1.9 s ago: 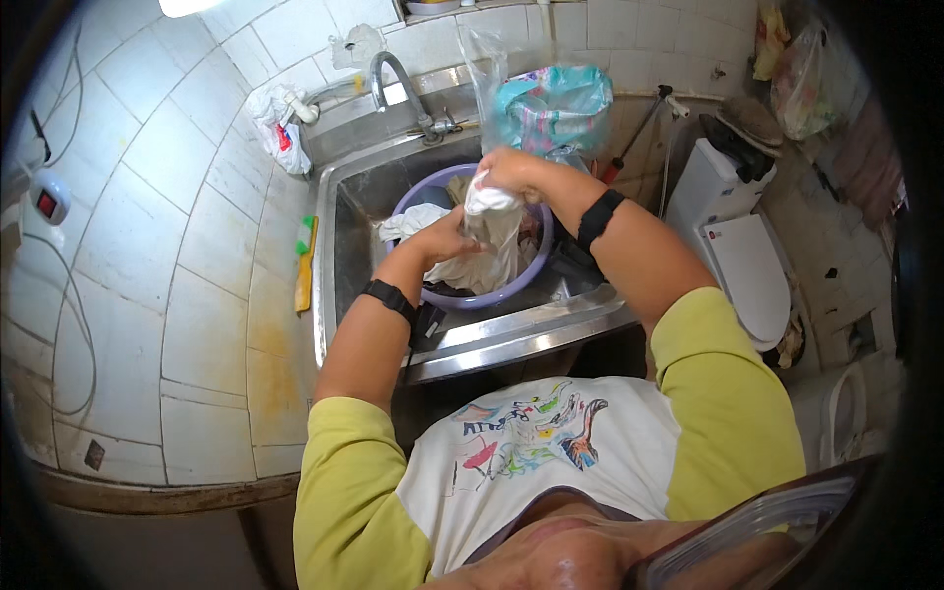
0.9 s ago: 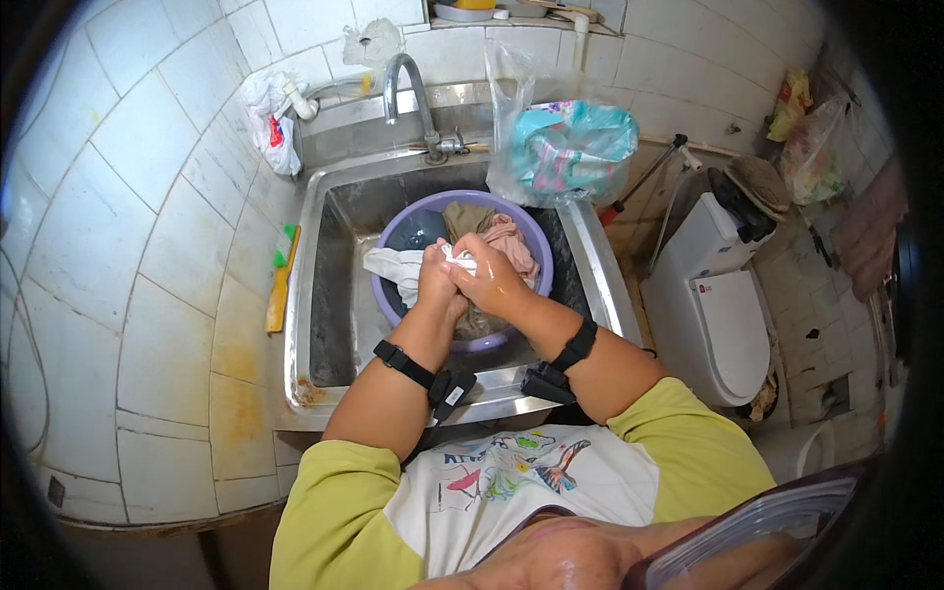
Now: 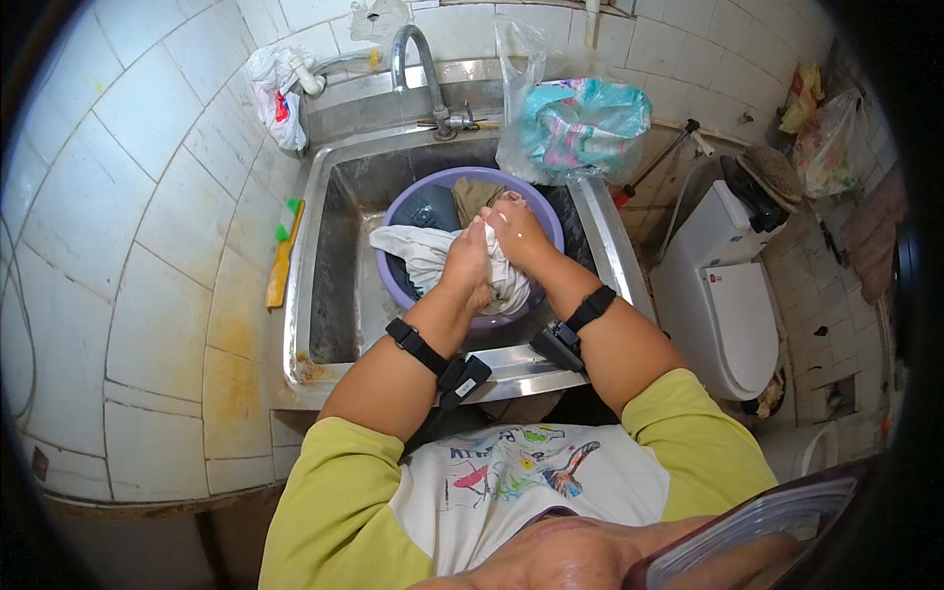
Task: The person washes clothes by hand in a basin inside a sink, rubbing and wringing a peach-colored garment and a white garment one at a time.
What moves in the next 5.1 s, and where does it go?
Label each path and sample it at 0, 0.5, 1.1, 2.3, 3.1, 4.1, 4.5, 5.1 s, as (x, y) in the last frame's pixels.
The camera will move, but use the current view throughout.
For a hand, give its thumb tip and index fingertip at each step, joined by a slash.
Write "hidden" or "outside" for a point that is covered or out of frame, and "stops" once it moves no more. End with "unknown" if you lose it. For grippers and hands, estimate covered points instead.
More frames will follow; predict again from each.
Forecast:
white garment with green print: (475, 265) (470, 267) (467, 268) (440, 257) (475, 262) (473, 244) (473, 268) (455, 260)
left hand: (477, 218)/(494, 221) (481, 216)/(499, 220) (476, 217)/(494, 222) (478, 220)/(497, 229) (478, 211)/(498, 220) (443, 192)/(474, 205) (472, 235)/(479, 223) (487, 260)/(489, 258)
right hand: (482, 213)/(494, 222) (486, 209)/(494, 218) (478, 214)/(491, 222) (465, 224)/(479, 232) (492, 200)/(499, 213) (510, 214)/(499, 202) (521, 284)/(507, 280) (517, 296)/(515, 293)

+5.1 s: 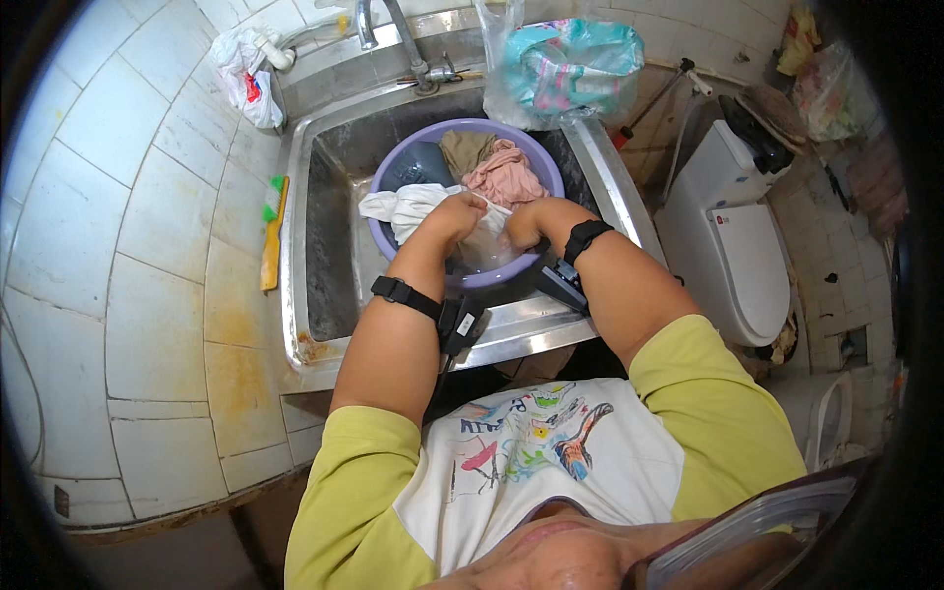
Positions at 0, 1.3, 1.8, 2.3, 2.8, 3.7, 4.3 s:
white garment with green print: (451, 215) (461, 214) (473, 215) (479, 210) (483, 182) (449, 193) (461, 207)
left hand: (484, 213)/(486, 210) (452, 162)/(481, 162) (461, 165)/(490, 164) (470, 161)/(501, 164) (454, 153)/(463, 153) (441, 156)/(468, 154) (452, 161)/(485, 158)
right hand: (520, 247)/(518, 244) (462, 168)/(474, 163) (461, 166)/(477, 167) (468, 159)/(482, 164) (505, 125)/(494, 128) (456, 184)/(459, 166) (462, 173)/(470, 167)

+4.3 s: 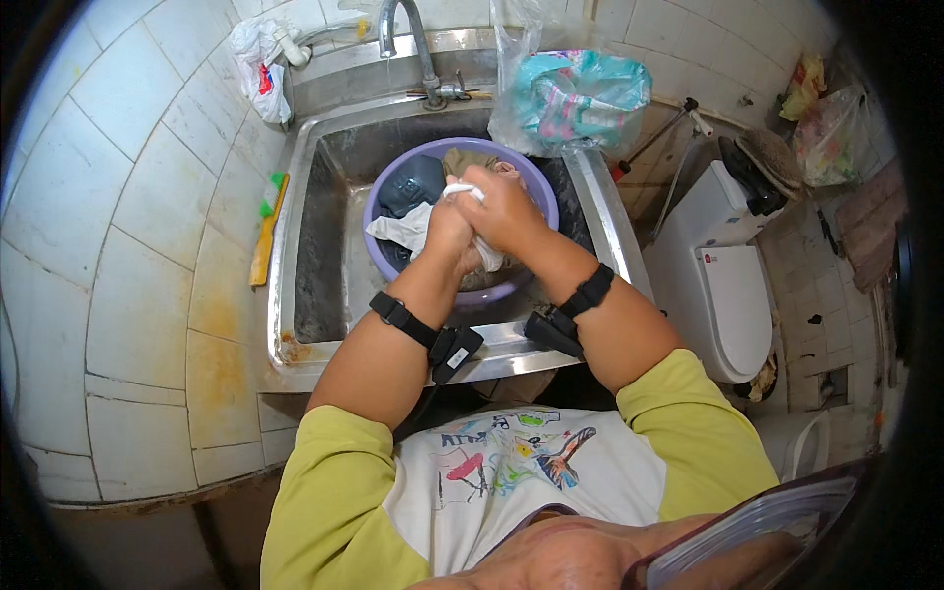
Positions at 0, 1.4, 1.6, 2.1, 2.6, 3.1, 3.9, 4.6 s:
white garment with green print: (457, 226) (463, 231) (475, 234) (475, 206) (478, 201) (468, 214) (485, 210) (476, 221)
left hand: (454, 179)/(486, 180) (465, 182)/(489, 190) (469, 179)/(495, 190) (459, 177)/(454, 156) (438, 178)/(442, 156) (447, 166)/(447, 157) (475, 216)/(446, 163) (478, 197)/(483, 172)
right hand: (463, 192)/(470, 187) (455, 191)/(471, 198) (470, 176)/(483, 186) (499, 163)/(495, 156) (520, 154)/(522, 148) (499, 176)/(495, 168) (530, 133)/(533, 141) (487, 203)/(477, 173)

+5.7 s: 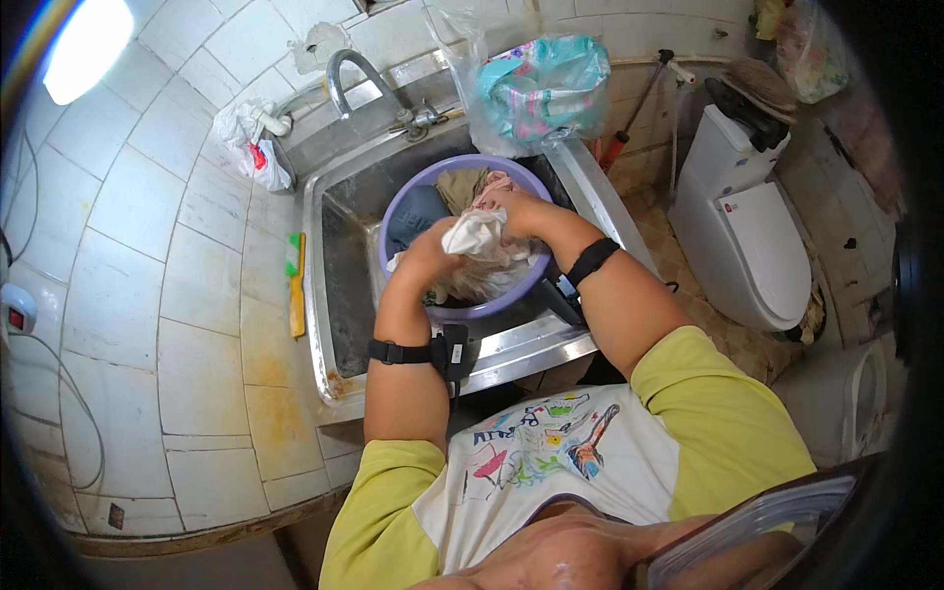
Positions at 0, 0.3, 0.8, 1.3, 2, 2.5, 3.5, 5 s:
white garment with green print: (475, 248) (455, 254) (453, 255) (474, 245) (461, 241) (476, 251) stops
left hand: (460, 262)/(460, 228) (491, 278)/(489, 269) (494, 276)/(487, 269) (457, 211)/(465, 202) (427, 203)/(452, 196) (441, 205)/(473, 199) (466, 204)/(492, 207) (468, 212)/(490, 214)
right hand: (504, 249)/(491, 216) (517, 272)/(511, 261) (515, 272)/(519, 263) (471, 206)/(473, 209) (443, 220)/(451, 210) (455, 211)/(467, 209) (463, 198)/(476, 197) (453, 216)/(465, 210)

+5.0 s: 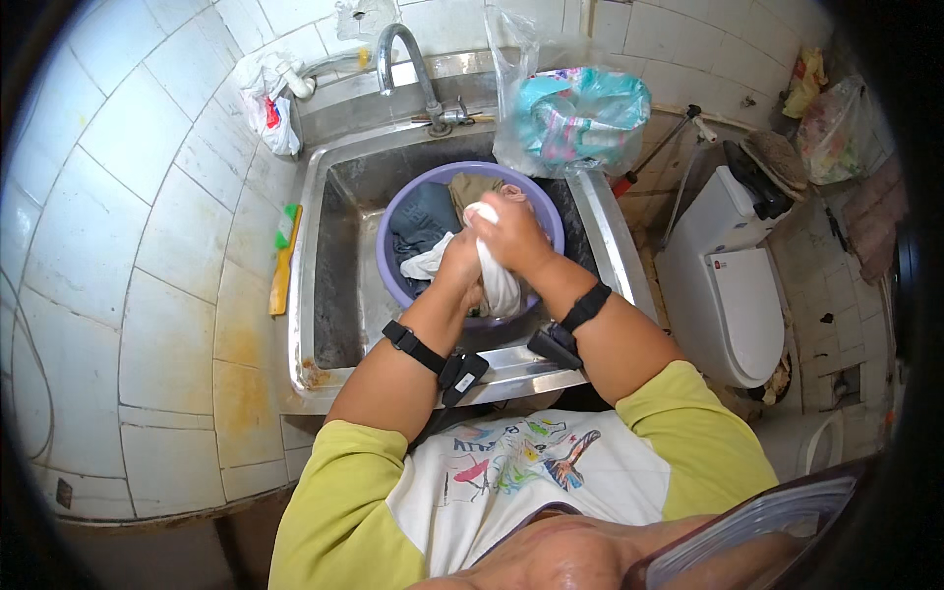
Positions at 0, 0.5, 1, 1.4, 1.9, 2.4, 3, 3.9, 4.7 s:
left hand: (480, 220)/(501, 227) (479, 218)/(500, 218) (482, 220)/(502, 222) (476, 214)/(499, 219) (480, 217)/(498, 219) (481, 218)/(499, 223) (488, 213)/(509, 224) (511, 234)/(513, 224) (509, 238)/(507, 224)
right hand: (470, 221)/(480, 218) (467, 225)/(478, 219) (458, 239)/(470, 230) (463, 225)/(478, 219) (469, 219)/(482, 216) (472, 217)/(484, 214) (487, 203)/(497, 206) (600, 258)/(602, 251) (602, 327)/(610, 320)

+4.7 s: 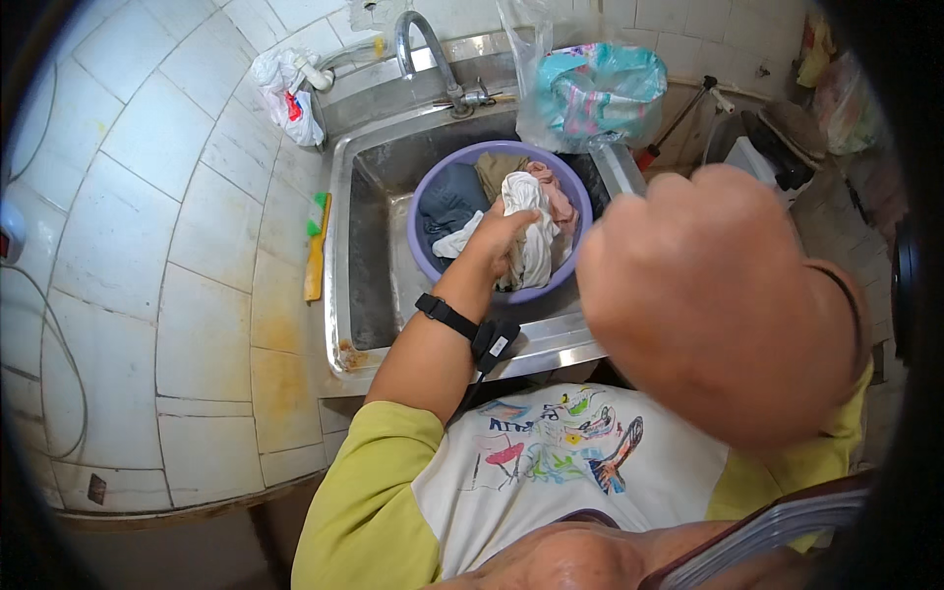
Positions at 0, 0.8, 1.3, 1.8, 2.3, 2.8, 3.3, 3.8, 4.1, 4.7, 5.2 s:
white garment with green print: (525, 230) (526, 200) (490, 153) (509, 191) (502, 185) (497, 230) (485, 228) (512, 217) (514, 190) (496, 203) (498, 228)
left hand: (537, 212)/(534, 199) (520, 182)/(525, 210) (459, 164)/(472, 146) (487, 210)/(462, 168) (426, 181)/(416, 179) (479, 255)/(488, 237) (504, 281)/(499, 263) (521, 248)/(505, 219) (502, 183)/(508, 180) (456, 178)/(483, 171) (497, 185)/(522, 184)
right hand: (634, 284)/(641, 276) (556, 142)/(542, 126) (562, 68)/(548, 52) (550, 118)/(545, 103) (578, 144)/(572, 122) (562, 262)/(552, 248) (560, 261)/(556, 257) (528, 180)/(514, 187) (549, 136)/(533, 142) (508, 192)/(507, 173) (515, 180)/(523, 175)

